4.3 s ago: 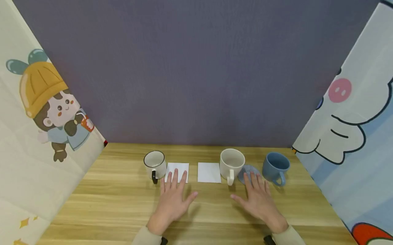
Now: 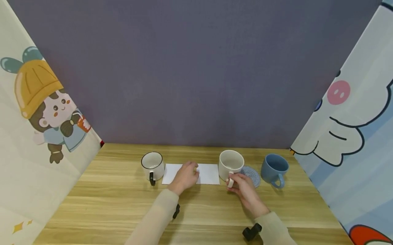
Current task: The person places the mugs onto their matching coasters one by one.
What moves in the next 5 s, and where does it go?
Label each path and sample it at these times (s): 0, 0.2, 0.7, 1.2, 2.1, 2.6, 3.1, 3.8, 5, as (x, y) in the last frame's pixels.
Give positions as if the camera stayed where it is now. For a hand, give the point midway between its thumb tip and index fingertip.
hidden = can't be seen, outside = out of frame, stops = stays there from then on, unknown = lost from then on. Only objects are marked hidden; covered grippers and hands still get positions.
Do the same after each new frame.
large cream mug: (231, 165) (231, 165) (231, 165) (231, 166) (231, 165) (231, 165) (229, 164) (227, 161) (218, 160)

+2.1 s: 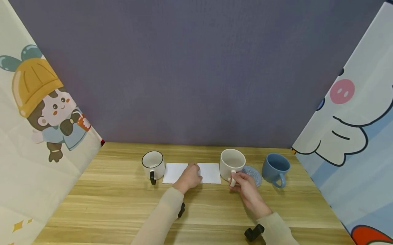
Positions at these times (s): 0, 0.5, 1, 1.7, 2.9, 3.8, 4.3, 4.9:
large cream mug: (232, 165) (232, 165) (231, 163) (228, 161) (219, 159) (216, 160) (214, 161) (212, 162)
right hand: (233, 177) (233, 176) (232, 176) (230, 175) (225, 174) (223, 174) (221, 175) (219, 175)

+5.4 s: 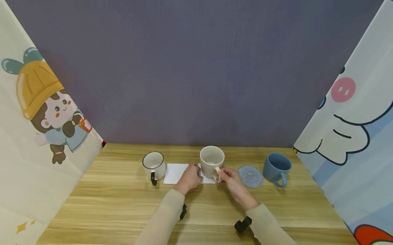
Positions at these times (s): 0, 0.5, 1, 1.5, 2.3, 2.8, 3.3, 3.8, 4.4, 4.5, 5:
right hand: (219, 175) (219, 176) (223, 175) (232, 174) (246, 171) (259, 165) (273, 162) (285, 164) (289, 171) (289, 172) (288, 177)

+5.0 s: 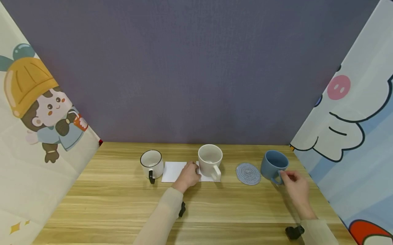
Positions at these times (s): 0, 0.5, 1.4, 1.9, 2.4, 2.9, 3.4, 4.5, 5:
left hand: (200, 178) (200, 178) (200, 177) (197, 168) (197, 159) (206, 152) (218, 150) (239, 154) (247, 161)

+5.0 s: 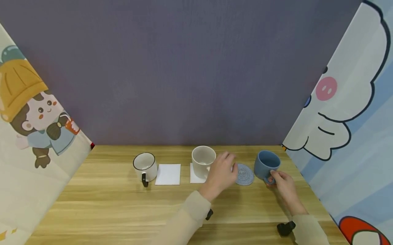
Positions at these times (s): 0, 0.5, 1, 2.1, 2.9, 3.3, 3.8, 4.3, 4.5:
left hand: (239, 162) (242, 167) (241, 169) (236, 176) (235, 179) stops

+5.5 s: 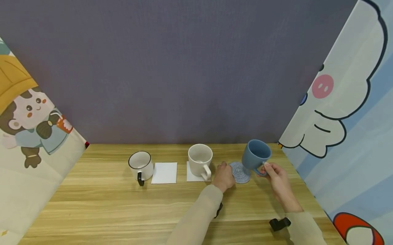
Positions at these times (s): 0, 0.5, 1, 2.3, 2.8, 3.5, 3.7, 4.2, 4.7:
blue mug: (256, 156) (252, 159) (249, 160) (244, 164) stops
left hand: (233, 180) (232, 179) (233, 178) (232, 178) (232, 177) (233, 179) (234, 179) (240, 178) (245, 182)
right hand: (266, 168) (264, 169) (262, 169) (258, 173) stops

